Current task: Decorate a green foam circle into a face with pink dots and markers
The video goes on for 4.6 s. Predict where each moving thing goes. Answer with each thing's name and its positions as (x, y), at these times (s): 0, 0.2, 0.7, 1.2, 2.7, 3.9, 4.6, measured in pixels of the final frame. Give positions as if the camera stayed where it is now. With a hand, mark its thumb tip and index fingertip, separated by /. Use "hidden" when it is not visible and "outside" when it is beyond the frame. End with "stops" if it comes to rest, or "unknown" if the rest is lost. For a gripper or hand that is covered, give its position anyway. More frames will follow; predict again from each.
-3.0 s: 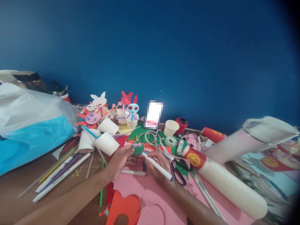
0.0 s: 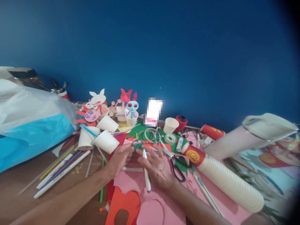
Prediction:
white marker with blue end: (147, 170) (152, 167) (155, 160) (163, 163) (157, 164) (159, 164) (153, 168)
right hand: (147, 162)/(138, 162) (150, 160)/(142, 156) (147, 152)/(149, 147) (156, 157)/(147, 149) (147, 159)/(146, 156) (149, 156)/(148, 150) (145, 161)/(144, 160)

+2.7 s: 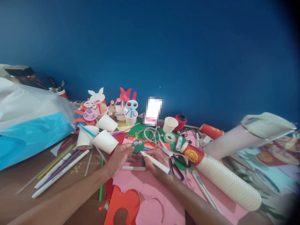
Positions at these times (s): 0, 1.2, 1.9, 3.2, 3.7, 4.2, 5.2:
white marker with blue end: (157, 162) (158, 163) (152, 167) stops
right hand: (147, 158)/(145, 155) (148, 155)/(148, 149) (145, 160)/(143, 159) (145, 160)/(143, 159) stops

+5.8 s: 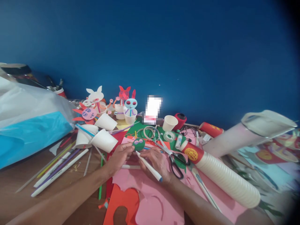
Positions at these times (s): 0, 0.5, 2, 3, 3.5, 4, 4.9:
white marker with blue end: (150, 167) (149, 165) (149, 166) (148, 164) (155, 161) (154, 159) (147, 156)
left hand: (137, 147)/(138, 151) (137, 147)/(137, 151) (136, 145)/(138, 148) (137, 146)/(137, 150) (136, 144)/(138, 147) (135, 145)/(139, 146) (139, 147)/(141, 145)
right hand: (142, 158)/(141, 158) (141, 157)/(140, 156) (142, 157)/(140, 156) (141, 156)/(140, 155) (147, 155)/(147, 149) (147, 151)/(148, 141) (142, 154)/(143, 142)

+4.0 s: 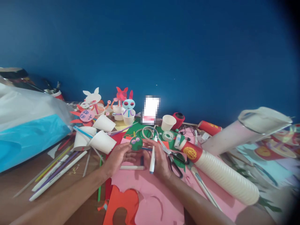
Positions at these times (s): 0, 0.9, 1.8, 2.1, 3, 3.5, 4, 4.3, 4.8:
white marker with blue end: (153, 159) (146, 156) (150, 166) (150, 166) (151, 162) (153, 161) (152, 161) (153, 160) (155, 160)
right hand: (146, 151)/(146, 141) (141, 154)/(141, 142) (143, 158)/(142, 156) (143, 157)/(142, 157) (143, 156)/(143, 154) (145, 155)/(145, 154) (144, 155)/(145, 153) stops

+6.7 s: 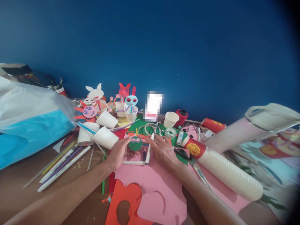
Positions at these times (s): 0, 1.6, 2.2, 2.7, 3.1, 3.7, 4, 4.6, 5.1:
green foam circle with pink eyes: (135, 144) (134, 140) (135, 139) (137, 141) (136, 140) (134, 136) (123, 124) (125, 121) (121, 119)
white marker with blue end: (150, 149) hidden hidden hidden hidden (164, 143) stops
white marker with pink cap: (133, 162) (133, 162) (133, 162) (133, 162) (133, 162) (133, 162) (141, 148) (135, 154) (140, 153)
dark blue marker cap: (144, 156) (144, 156) (154, 139) (149, 145) hidden hidden hidden (153, 150) (153, 150)
left hand: (132, 136)/(137, 142) (131, 135)/(137, 141) (133, 135)/(138, 138) (135, 137)/(138, 141) (136, 138)/(138, 141) (133, 136)/(134, 137) (123, 126)/(125, 126) (123, 123)/(122, 130) (121, 123)/(120, 126)
right hand: (157, 145)/(145, 138) (154, 150)/(151, 151) (156, 142)/(152, 141) (152, 145)/(148, 143) (151, 145)/(148, 141) (141, 163)/(142, 158) (152, 150)/(149, 152) (140, 161)/(140, 163) (140, 161)/(139, 151)

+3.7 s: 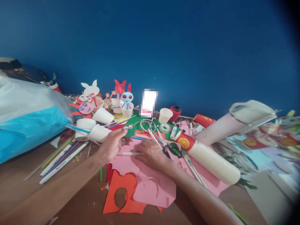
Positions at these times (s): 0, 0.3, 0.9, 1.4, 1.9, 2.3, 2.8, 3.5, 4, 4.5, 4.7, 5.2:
green foam circle with pink eyes: (129, 131) (119, 119) (120, 116) (117, 114) (125, 120) (129, 125) (116, 116) (131, 132) (124, 120) (126, 122) (127, 123) (131, 126)
white marker with blue end: (155, 139) (155, 139) (155, 139) (155, 139) (154, 136) (154, 133) (146, 139) (129, 152) (136, 147) (136, 147) (136, 148) (134, 152)
white marker with pink cap: (129, 154) (136, 140) (130, 145) (135, 145) (132, 142) stops
dark blue marker cap: hidden hidden (147, 143) (147, 143) (147, 143) (147, 143) (145, 141) (133, 142) (120, 142) (123, 143) (124, 143) (126, 147)
left hand: (129, 130)/(130, 131) (119, 121)/(121, 120) (119, 118)/(118, 125) (117, 118)/(116, 121) (125, 122)/(124, 128) (129, 125)/(128, 130) (117, 118)/(118, 121) (132, 132)/(129, 138) (125, 121)/(121, 131) (128, 123)/(123, 132) (128, 124)/(124, 134) (131, 127)/(128, 137)
right hand: (137, 155)/(138, 151) (146, 143)/(144, 144) (135, 152)/(136, 155) (135, 152)/(135, 144) (147, 139)/(146, 141) (154, 135)/(156, 137) (147, 143)/(148, 143) (131, 154)/(129, 145) (144, 150)/(143, 150) (141, 150)/(140, 149) (140, 152)/(139, 149) (137, 156)/(138, 156)

